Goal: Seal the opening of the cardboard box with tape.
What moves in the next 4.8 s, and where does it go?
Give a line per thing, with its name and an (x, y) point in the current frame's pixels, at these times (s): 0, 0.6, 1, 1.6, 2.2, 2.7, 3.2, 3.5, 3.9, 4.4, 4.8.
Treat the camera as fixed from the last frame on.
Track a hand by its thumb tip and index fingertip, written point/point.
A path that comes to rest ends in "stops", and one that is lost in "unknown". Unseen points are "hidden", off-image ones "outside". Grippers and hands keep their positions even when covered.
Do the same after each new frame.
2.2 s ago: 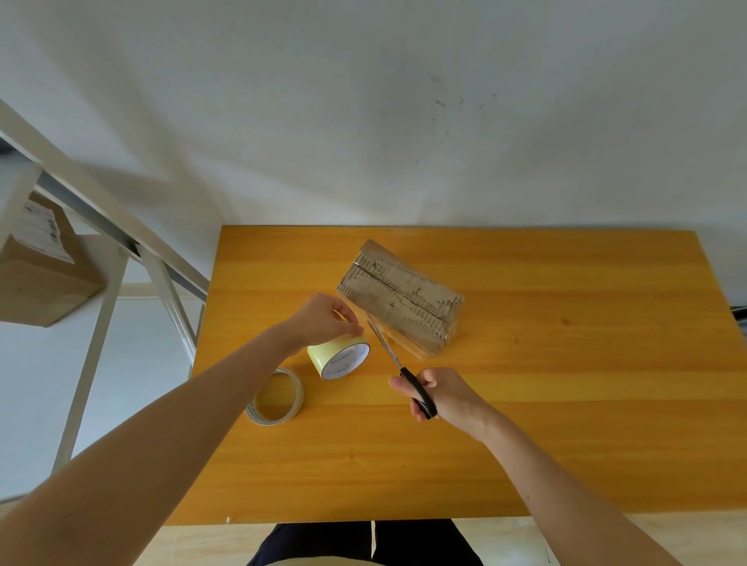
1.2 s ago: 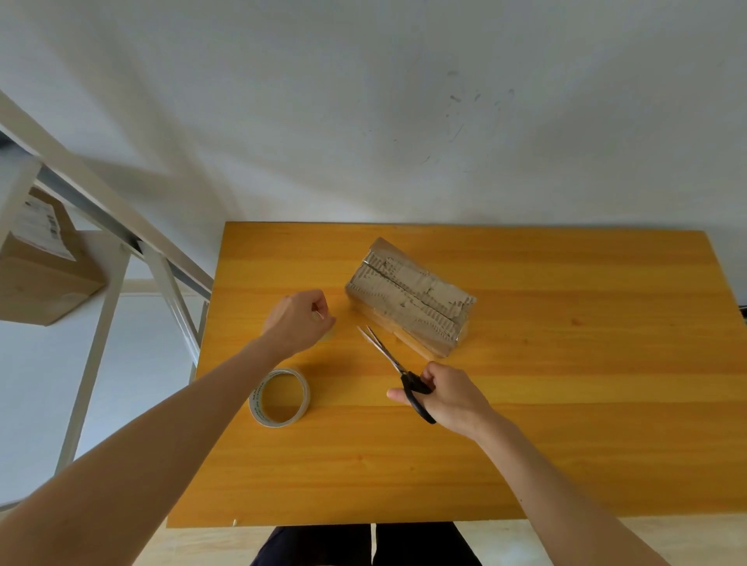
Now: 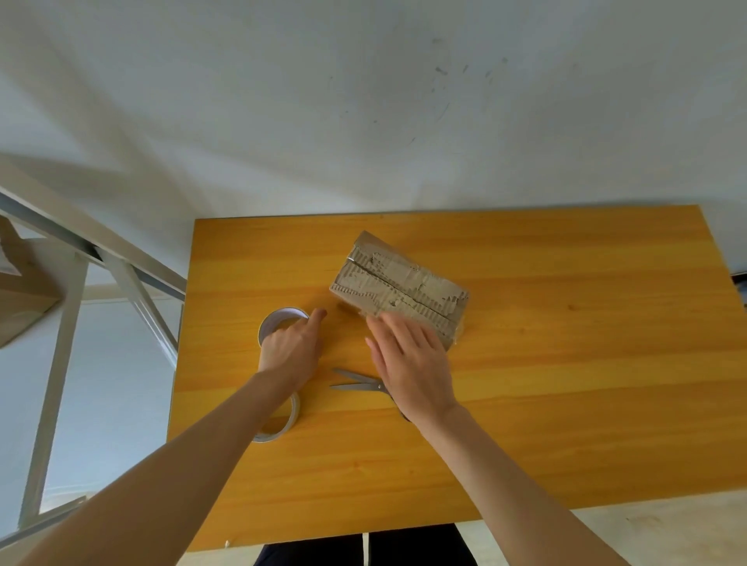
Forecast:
left hand: (316, 332)/(322, 303) (326, 349)/(324, 328) (319, 311)/(318, 299) (388, 287)/(378, 247) (385, 288)/(379, 247) (388, 292)/(380, 252) (394, 272)/(349, 247) (376, 262)/(353, 245) (382, 268)/(339, 238) (412, 325)/(393, 278) (396, 336)/(390, 277)
right hand: (371, 332)/(374, 318) (365, 318)/(379, 274) (374, 320)/(380, 279) (382, 295)/(381, 255) (395, 294)/(410, 254) (415, 292)/(437, 254) (411, 274)/(467, 260) (422, 275)/(462, 258) (444, 273)/(473, 255) (422, 322)/(459, 277) (404, 326)/(442, 274)

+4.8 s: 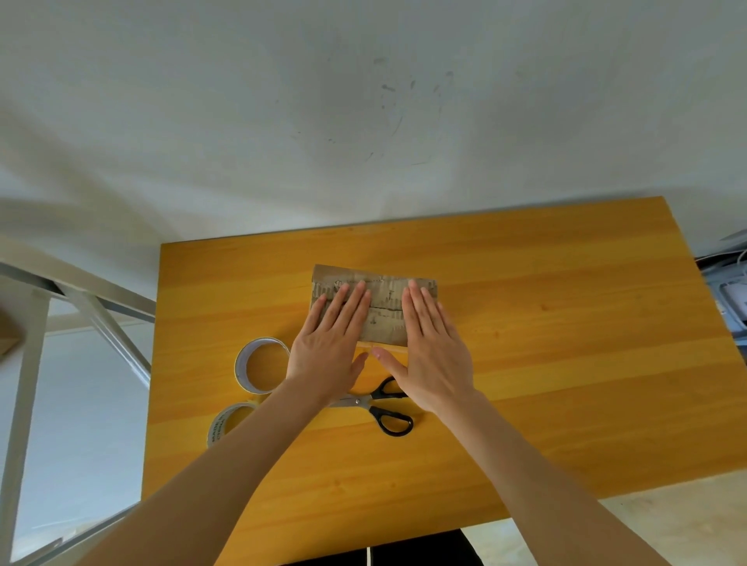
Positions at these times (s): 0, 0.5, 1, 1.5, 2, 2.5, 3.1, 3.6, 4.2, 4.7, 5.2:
small cardboard box: (375, 307) (373, 307) (377, 303) (376, 309) (375, 308) (376, 309) (414, 311) stops
yellowish roll of clear tape: (263, 365) (263, 365) (263, 365) (263, 365) (263, 365) (263, 365) (263, 365) (263, 365) (273, 355) (291, 353) (308, 356)
left hand: (368, 352)/(359, 293) (362, 342)/(367, 292) (356, 336)/(359, 298) (344, 333)/(332, 284) (353, 338)/(353, 274) (325, 330)/(348, 275) (367, 345)/(371, 279) (281, 396)/(275, 358) (257, 368)/(267, 368) (276, 355)/(281, 363) (294, 342)/(289, 357)
right hand: (372, 344)/(408, 288) (364, 342)/(381, 293) (369, 336)/(381, 297) (344, 343)/(354, 289) (340, 344)/(361, 277) (381, 348)/(406, 282) (462, 348)/(475, 281) (359, 388)/(331, 363) (303, 358)/(293, 343) (309, 341)/(304, 340) (327, 333)/(327, 332)

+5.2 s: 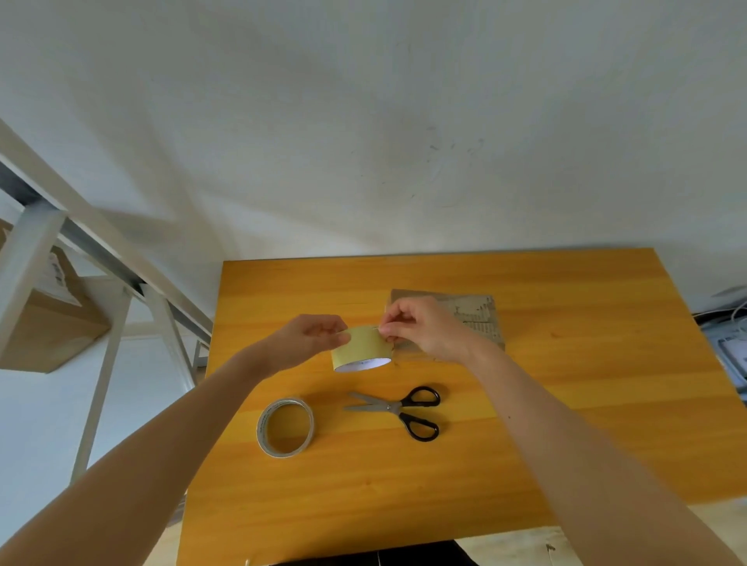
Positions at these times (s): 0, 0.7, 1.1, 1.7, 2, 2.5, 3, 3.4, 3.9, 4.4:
yellowish roll of clear tape: (361, 349) (356, 339) (302, 363) (354, 336) (358, 333) (366, 332) (365, 328) (347, 327) (323, 329) (324, 329)
left hand: (352, 334)/(347, 347) (359, 321)/(342, 336) (318, 344)/(295, 355) (351, 327)/(351, 339) (355, 321)/(355, 334) (363, 322)/(364, 335) (363, 311)/(360, 327) (353, 310)/(319, 318) (350, 318)/(323, 329) (353, 317)/(334, 325)
right hand: (380, 329)/(379, 329) (386, 325)/(393, 302) (448, 291)/(454, 272) (376, 307)/(367, 301) (381, 311)/(374, 300) (389, 305)/(387, 293) (389, 308)/(398, 293) (407, 300)/(419, 286) (405, 310)/(422, 293) (405, 305)/(414, 291)

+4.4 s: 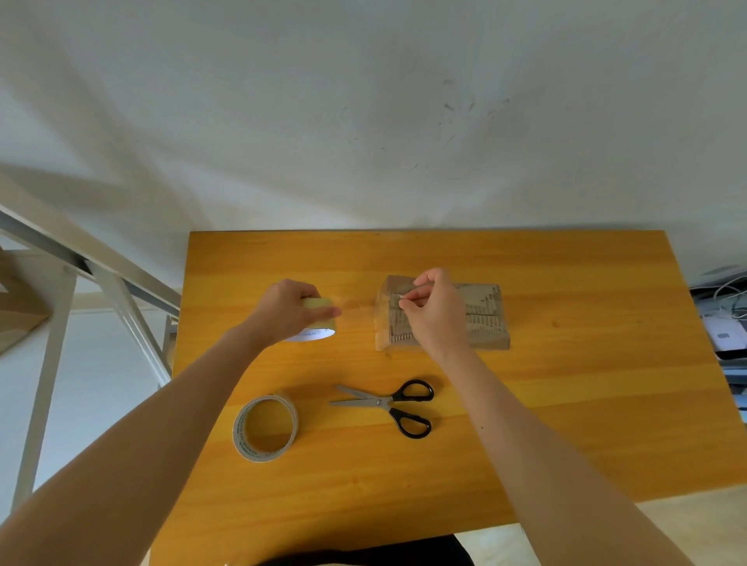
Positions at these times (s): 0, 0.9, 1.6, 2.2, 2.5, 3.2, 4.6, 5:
small cardboard box: (445, 314) (445, 319) (429, 302) (415, 323) (425, 326) (439, 326) (416, 312) (434, 325)
yellowish roll of clear tape: (308, 320) (308, 325) (323, 293) (329, 276) (344, 281) (379, 293) (387, 270) (438, 279)
left hand: (342, 309)/(320, 317) (340, 312)/(306, 321) (306, 314)/(305, 274) (283, 279)/(329, 234) (302, 290)/(346, 238) (338, 300)/(380, 256) (366, 275)/(376, 270) (416, 278)/(428, 264)
right hand: (402, 297)/(414, 282) (345, 350)/(382, 262) (379, 331)/(411, 238) (401, 349)/(434, 254) (422, 352)/(449, 260) (453, 359)/(480, 270) (395, 338)/(425, 241) (425, 349)/(454, 263)

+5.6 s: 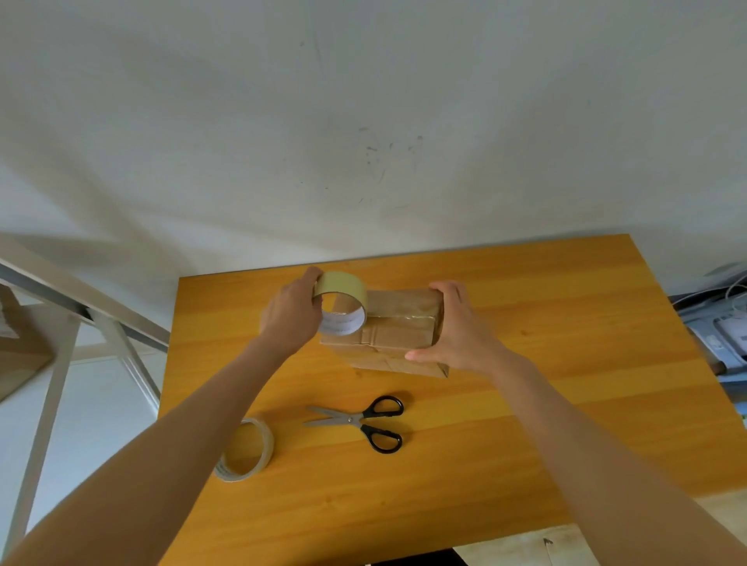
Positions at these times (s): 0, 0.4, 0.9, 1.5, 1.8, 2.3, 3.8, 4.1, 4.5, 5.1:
small cardboard box: (389, 331) (382, 336) (374, 340) (374, 340) (374, 335) (375, 336) (375, 330) (379, 333) (315, 311) (348, 325)
yellowish roll of clear tape: (338, 303) (351, 309) (343, 311) (341, 307) (297, 300) (280, 317) (287, 326) (280, 320) (270, 285) (330, 289)
left hand: (315, 293)/(321, 279) (323, 307)/(339, 278) (315, 321)/(317, 293) (318, 314)/(323, 289) (265, 307)/(273, 282) (254, 328)/(262, 294) (261, 334)/(283, 286) (253, 330)/(272, 278) (238, 288)/(236, 235) (305, 288)/(308, 274)
right hand: (402, 356)/(426, 285) (414, 363)/(423, 282) (401, 376)/(411, 303) (403, 375)/(412, 304) (405, 374)/(414, 302) (409, 373)/(417, 303) (320, 367)/(340, 278) (316, 360)/(322, 282) (302, 341)/(314, 248) (340, 349)/(366, 271)

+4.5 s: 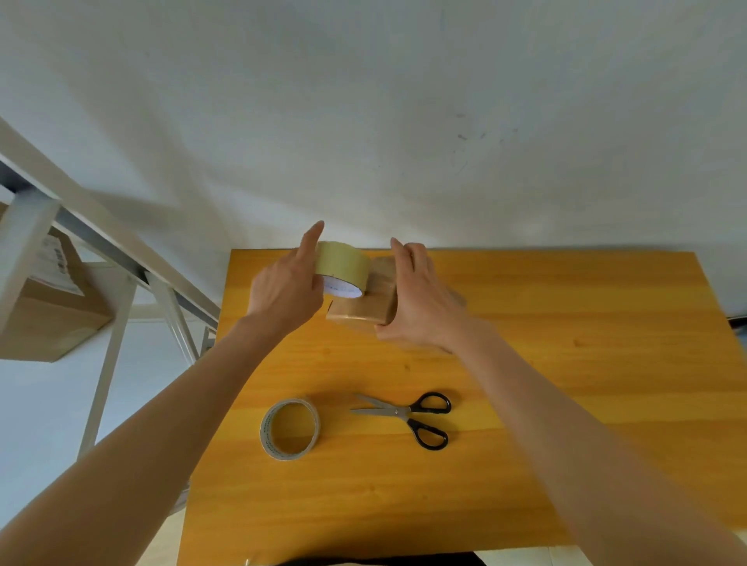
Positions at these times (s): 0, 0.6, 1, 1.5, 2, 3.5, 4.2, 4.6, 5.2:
small cardboard box: (385, 302) (418, 320) (436, 320) (447, 320) (451, 318) stops
yellowish roll of clear tape: (341, 270) (405, 281) (396, 282) (366, 293) (367, 295) (365, 327) (366, 330) (363, 330) (360, 324)
black-handled scissors: (404, 413) (404, 413) (404, 413) (404, 413) (404, 413) (404, 413) (407, 413) (418, 422) (425, 385)
left hand: (308, 269)/(313, 215) (379, 278)/(385, 263) (354, 274)/(381, 250) (340, 292)/(367, 255) (339, 299)/(368, 264) (400, 344)/(393, 299) (392, 356)/(390, 306) (390, 319)/(390, 308) (388, 314)/(388, 303)
right hand: (370, 331)/(390, 236) (408, 343)/(440, 265) (438, 351)/(463, 279) (454, 353)/(472, 277) (457, 352)/(472, 276) (424, 425)/(414, 402) (435, 427)/(428, 400) (407, 447)/(430, 437) (421, 394)/(428, 423)

